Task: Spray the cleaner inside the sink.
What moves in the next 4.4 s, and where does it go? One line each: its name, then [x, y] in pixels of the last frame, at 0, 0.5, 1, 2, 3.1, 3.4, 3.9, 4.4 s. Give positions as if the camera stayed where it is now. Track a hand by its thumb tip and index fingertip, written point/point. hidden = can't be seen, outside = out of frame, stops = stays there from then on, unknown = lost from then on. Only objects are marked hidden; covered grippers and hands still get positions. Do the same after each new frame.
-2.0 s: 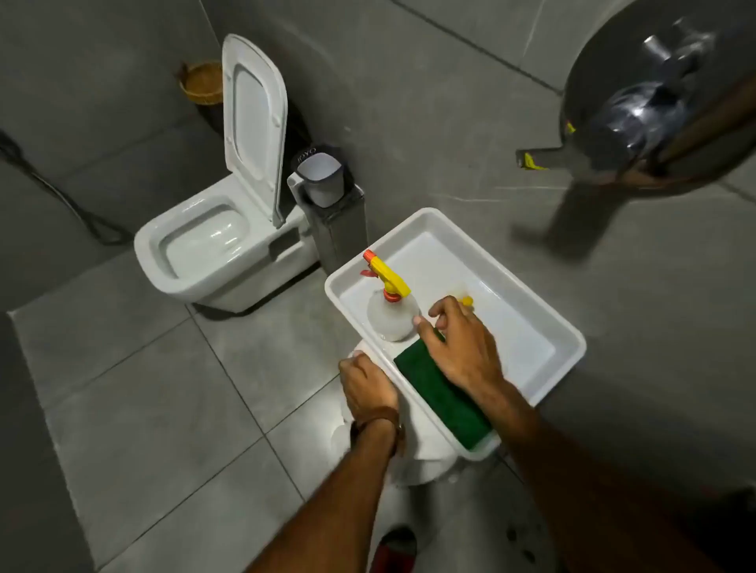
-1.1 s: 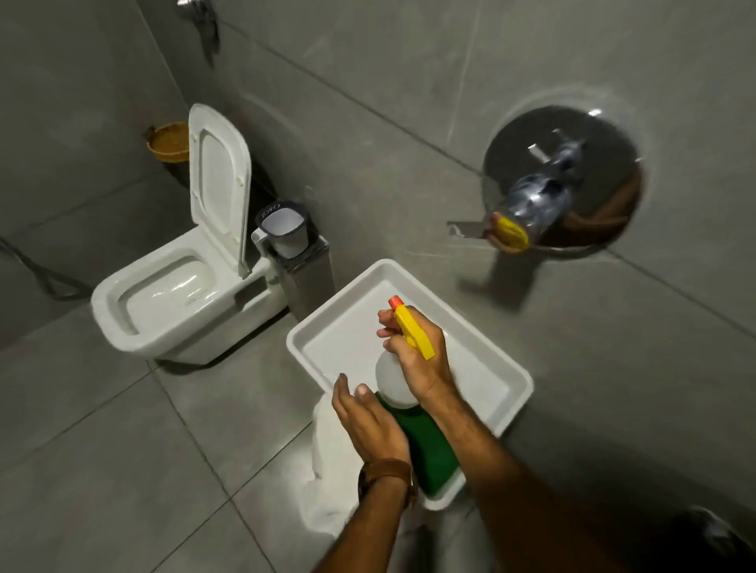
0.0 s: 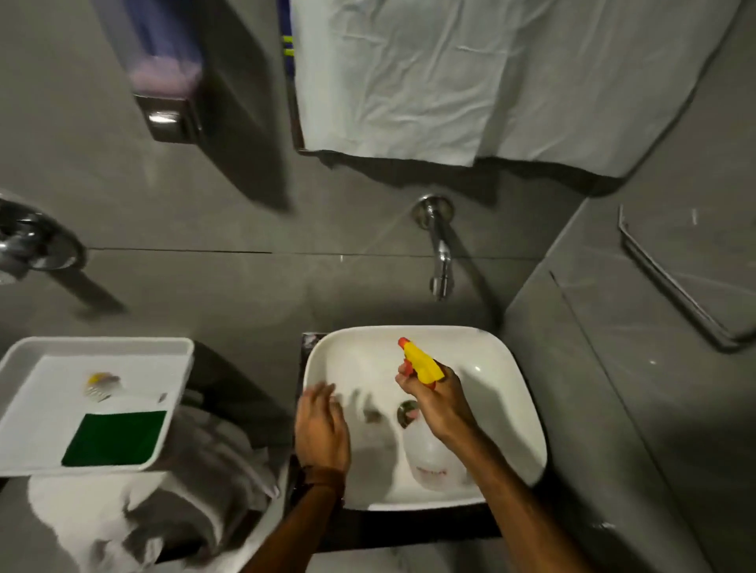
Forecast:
clear spray bottle with yellow trigger head: [430, 425] [491, 526] [460, 503] [506, 484] [525, 469] [476, 434] [448, 504] [537, 525]
left hand: [331, 402]/[334, 390] [308, 418]/[297, 398] [307, 425]/[296, 397] [310, 426]/[298, 398] [308, 427]/[298, 400] [309, 429]/[298, 398] [313, 424]/[300, 397] [309, 429]/[299, 397]
right hand: [400, 375]/[397, 341] [448, 468]/[439, 460] [422, 435]/[425, 453] [462, 417]/[467, 432] [491, 402]/[489, 408] [449, 373]/[448, 380] [396, 432]/[393, 441] [491, 448]/[485, 441]

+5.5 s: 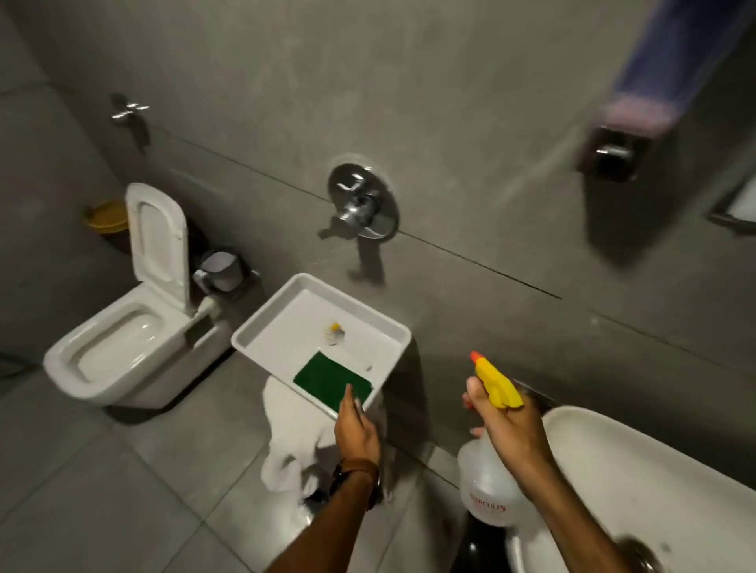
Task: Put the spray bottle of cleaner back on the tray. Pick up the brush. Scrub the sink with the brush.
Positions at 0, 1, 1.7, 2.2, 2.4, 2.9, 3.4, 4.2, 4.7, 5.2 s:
clear spray bottle with yellow trigger head: [493, 451] [293, 346] stops
white scrub brush with yellow tuft: [345, 345] [345, 345] [351, 348] [453, 364] [521, 401] outside outside [610, 568] outside outside
left hand: [356, 405]/[349, 387] [286, 372]/[263, 369] [305, 359]/[290, 350] [431, 371]/[419, 352] [491, 409]/[476, 384] [544, 487]/[524, 455] [544, 492]/[526, 451] [560, 493]/[531, 453] [556, 490]/[529, 452] [551, 488]/[528, 451]
right hand: [470, 383]/[477, 357] [261, 336]/[266, 312] [356, 352]/[359, 353] [465, 377]/[466, 381] [540, 422]/[539, 425] outside outside outside outside outside

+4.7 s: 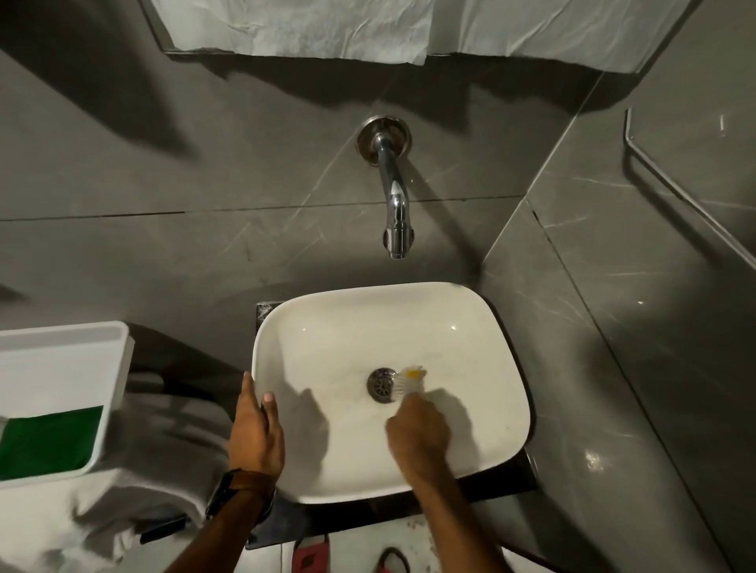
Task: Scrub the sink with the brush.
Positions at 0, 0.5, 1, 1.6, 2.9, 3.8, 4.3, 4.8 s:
white scrub brush with yellow tuft: [411, 392] [454, 334] [435, 359] [422, 436] [463, 398] [327, 399] [399, 367] [453, 350]
right hand: [409, 414]/[409, 411] [444, 364]/[461, 339] [432, 382]/[432, 376] [433, 442]/[432, 435] [468, 407]/[467, 411] [335, 417]/[335, 405] [397, 388]/[398, 381] [460, 369]/[463, 351]

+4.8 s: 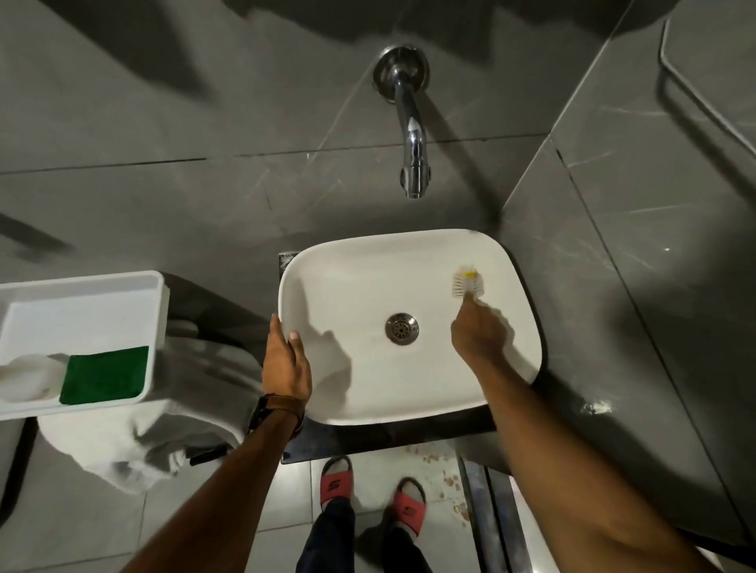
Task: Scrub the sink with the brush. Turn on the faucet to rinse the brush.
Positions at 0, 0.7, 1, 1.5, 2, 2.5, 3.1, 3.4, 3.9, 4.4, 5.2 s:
white scrub brush with yellow tuft: [469, 294] [464, 340] [352, 388] [412, 383] [431, 300] [440, 278] [436, 277] [446, 268] [449, 261] [450, 256] [452, 293]
left hand: [295, 329]/[276, 312] [293, 330]/[277, 312] [294, 330]/[278, 314] [301, 326]/[277, 310] [390, 199]/[390, 194] [398, 185]/[396, 176] [439, 169]/[418, 165] [427, 175]/[423, 169] [426, 176]/[424, 167] [429, 177]/[424, 169] [453, 173]/[413, 170]
right hand: [475, 312]/[478, 295] [465, 355]/[466, 353] [365, 403]/[362, 387] [428, 401]/[422, 394] [435, 305]/[427, 322] [444, 286]/[432, 294] [435, 281]/[431, 278] [456, 273]/[454, 266] [461, 267]/[458, 257] [462, 255]/[457, 257] [455, 301]/[453, 293]

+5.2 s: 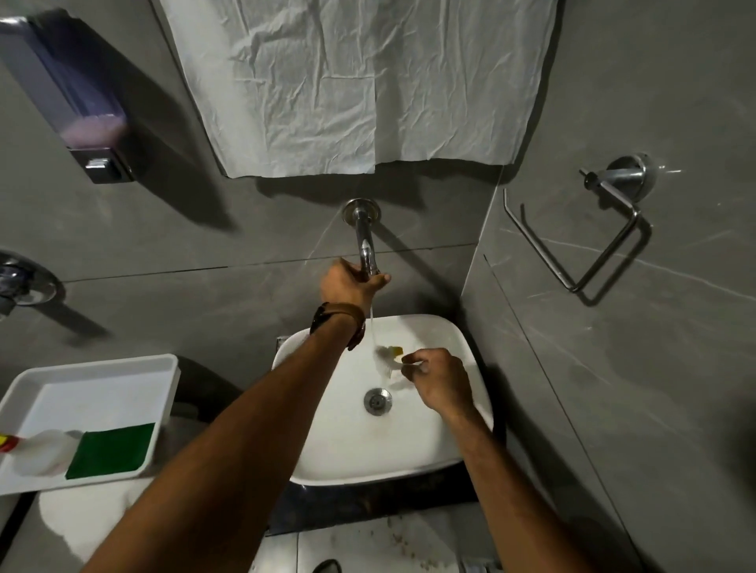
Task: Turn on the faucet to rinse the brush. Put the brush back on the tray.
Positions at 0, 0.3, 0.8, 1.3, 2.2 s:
white scrub brush with yellow tuft: [402, 362] [409, 385] [344, 375] [160, 386] [114, 405]
left hand: [392, 274]/[366, 273] [389, 274]/[362, 276] [277, 322]/[281, 332] [55, 379]/[72, 383] [55, 481]/[41, 491]
right hand: [403, 367]/[404, 362] [415, 395]/[411, 387] [349, 377]/[344, 373] [162, 383]/[162, 379] [136, 410]/[122, 397]

